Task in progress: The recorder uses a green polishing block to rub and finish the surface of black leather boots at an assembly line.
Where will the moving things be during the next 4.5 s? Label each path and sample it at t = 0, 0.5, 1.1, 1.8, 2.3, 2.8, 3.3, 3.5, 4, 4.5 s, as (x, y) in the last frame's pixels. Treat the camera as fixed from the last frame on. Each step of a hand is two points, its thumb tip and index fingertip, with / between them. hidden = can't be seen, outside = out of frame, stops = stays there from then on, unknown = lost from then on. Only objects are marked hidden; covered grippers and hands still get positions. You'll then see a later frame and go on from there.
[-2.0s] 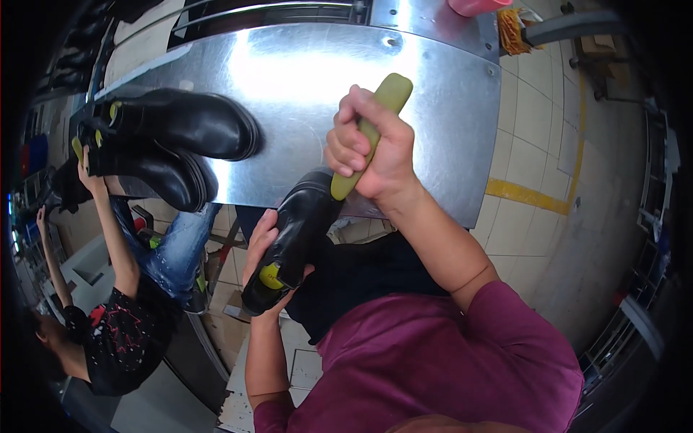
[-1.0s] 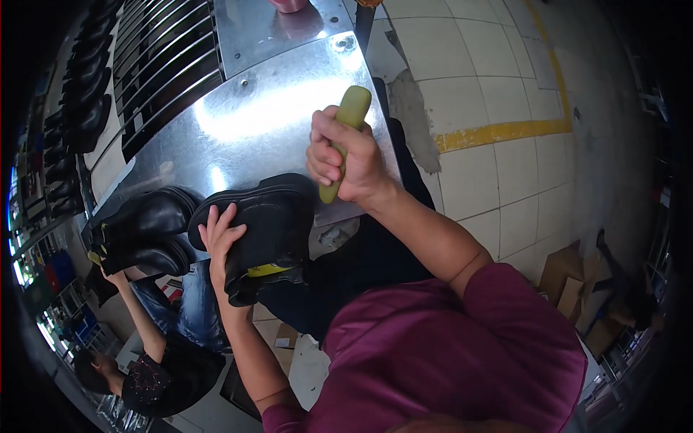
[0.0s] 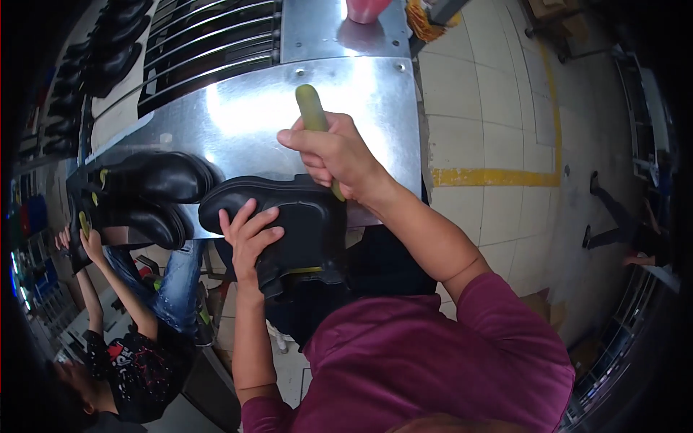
green polishing block: (321, 141) (267, 145) (215, 151) (170, 181) (362, 55) (423, 171) (442, 176) (450, 160) (422, 114) (390, 88)
black leather boot: (284, 227) (287, 225) (291, 217) (295, 213) (283, 204) (307, 196) (325, 180) (325, 172) (325, 172) (315, 177)
left hand: (284, 248)/(280, 229) (312, 258)/(300, 235) (309, 249)/(307, 237) (312, 253)/(311, 241) (293, 230)/(276, 193) (317, 221)/(259, 192) (377, 216)/(385, 170) (390, 191)/(377, 140) (399, 183)/(374, 142) (294, 199)/(233, 186)
right hand: (286, 135)/(298, 142) (231, 149)/(248, 150) (189, 157)/(206, 151) (154, 193)/(165, 185) (311, 23)/(321, 31) (405, 147)/(404, 149) (441, 144)/(434, 151) (454, 129)/(446, 137) (409, 86)/(410, 97) (371, 74)/(369, 73)

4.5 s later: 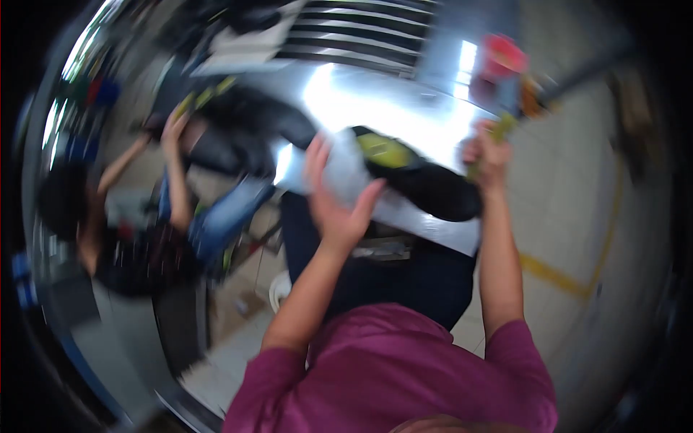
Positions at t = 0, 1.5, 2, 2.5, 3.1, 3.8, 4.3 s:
black leather boot: (417, 179) outside hidden hidden hidden hidden hidden
black leather boot: (265, 111) (265, 111) (265, 111) (265, 111) (350, 155) (407, 163) (407, 163)
black leather boot: (227, 149) (227, 149) (227, 149) (227, 149) (227, 149) (232, 132) (320, 136)
left hand: (391, 188)/(352, 151) outside (235, 432)/outside (207, 225)/(184, 211) (338, 137)/(331, 129) (239, 117)/(222, 123) (372, 159)/(334, 128)
right hand: (481, 127)/(479, 126) (482, 111)/(479, 111) (495, 128)/(493, 126) (482, 135)/(480, 135) (477, 131)/(476, 131) (469, 129)/(468, 130) (471, 132)/(470, 133)

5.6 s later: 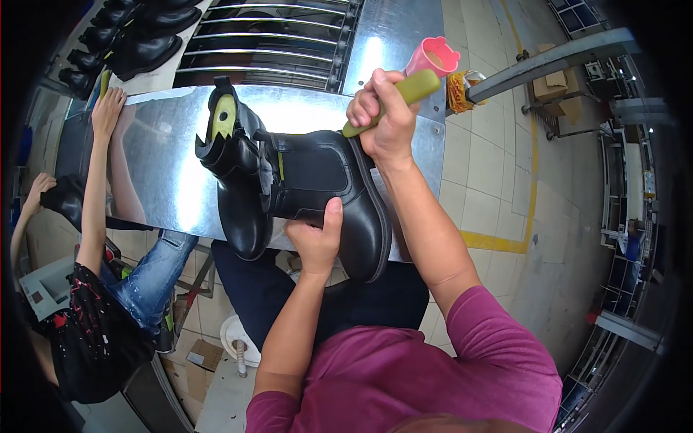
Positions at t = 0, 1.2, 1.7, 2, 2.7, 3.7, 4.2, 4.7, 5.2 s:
green polishing block: (391, 104) (434, 190) (419, 280) (411, 247) (374, 195) (470, 216) (469, 201) (443, 181) (404, 179)
black leather boot: (330, 195) (338, 197) (318, 221) (305, 271) (297, 273) (395, 231) (394, 233) (393, 244) (379, 244)
left hand: (336, 200)/(328, 194) (345, 196)/(337, 193) (322, 231)/(312, 220) (305, 295)/(288, 257) (305, 287)/(281, 251) (384, 242)/(391, 217) (385, 239)/(386, 227) (387, 262)/(390, 244) (386, 277)/(401, 260)
right hand: (383, 72)/(378, 89) (429, 162)/(412, 177) (396, 273)/(389, 275) (397, 232)/(383, 222) (355, 174)/(350, 186) (474, 192)/(465, 204) (467, 180)/(462, 189) (427, 172)/(420, 179) (373, 176)/(377, 181)

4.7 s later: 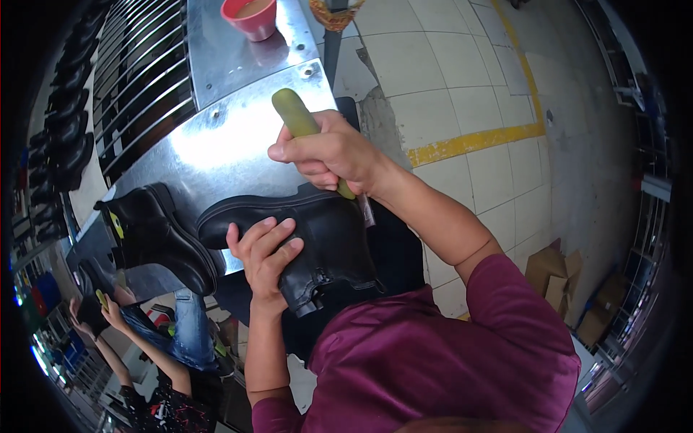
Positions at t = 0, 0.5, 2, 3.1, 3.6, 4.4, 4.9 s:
green polishing block: (312, 143) (256, 177) (284, 202) (245, 229) (261, 217) (379, 194) (381, 157)
black leather boot: (303, 238) (295, 241) (280, 307) (288, 312) (277, 308) (236, 211) (282, 243)
left hand: (306, 259)/(296, 242) (323, 268)/(320, 251) (301, 313)/(257, 316) (304, 315)/(262, 309) (299, 312)/(259, 306) (137, 208)/(173, 153) (260, 292)/(207, 255)
right hand: (275, 153)/(284, 158) (225, 197)/(239, 193) (249, 183)/(242, 188) (221, 229)/(230, 240) (229, 209)/(239, 220) (369, 163)/(348, 161) (371, 118)/(359, 135)

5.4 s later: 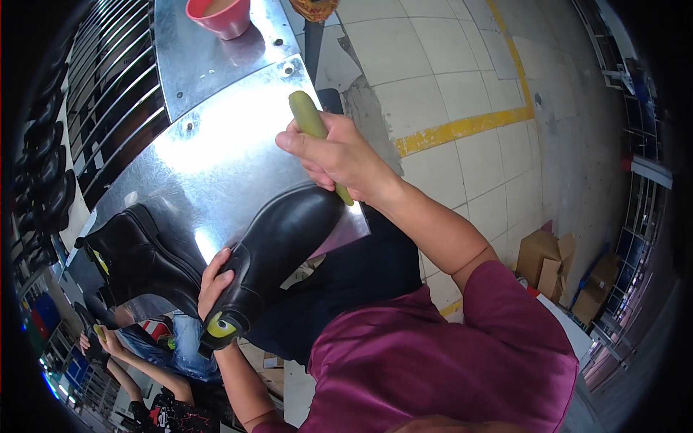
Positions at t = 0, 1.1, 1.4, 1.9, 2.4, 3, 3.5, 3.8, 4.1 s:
green polishing block: (321, 146) (288, 114) (295, 123) (298, 167) (300, 96) (319, 84) (303, 135) (297, 137) (298, 139)
black leather boot: (271, 254) (258, 253) (265, 254) (243, 251) (242, 424) outside hidden hidden hidden
black leather boot: (139, 260) (139, 260) (139, 260) (139, 260) (139, 260) (139, 260) (139, 260) (147, 260) (178, 268)
left hand: (262, 307)/(229, 266) (293, 301)/(251, 285) (309, 295)/(266, 273) (281, 282)/(230, 271) outside/(256, 428) outside (228, 431)/outside (149, 243)/(134, 237) (153, 270)/(163, 241)
right hand: (281, 135)/(291, 144) (247, 102)/(274, 126) (250, 117)/(274, 137) (284, 134)/(289, 156) (266, 79)/(268, 85) (291, 76)/(291, 75) (275, 122)/(278, 120) (266, 128)/(269, 124) (266, 130)/(271, 128)

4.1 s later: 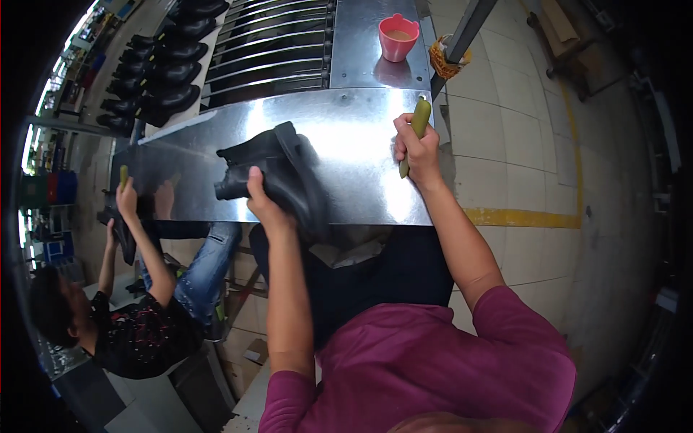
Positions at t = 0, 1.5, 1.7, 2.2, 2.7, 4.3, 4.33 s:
green polishing block: (414, 137) (311, 101) (310, 105) (336, 129) (328, 128) (354, 167) (350, 167)
black leather boot: (276, 179) (307, 186) (305, 186) (301, 184) (302, 187) (275, 244) (276, 244)
left hand: (256, 167)/(272, 158) (303, 191)/(302, 179) (302, 194)/(297, 181) (297, 196)/(294, 176) (292, 196)/(291, 173) (291, 273)/(263, 236) (291, 273)/(262, 236)
right hand: (398, 121)/(399, 124) (294, 90)/(301, 101) (294, 97)/(301, 108) (319, 125)/(323, 138) (307, 132)/(314, 142) (342, 141)/(330, 156) (336, 141)/(326, 157)

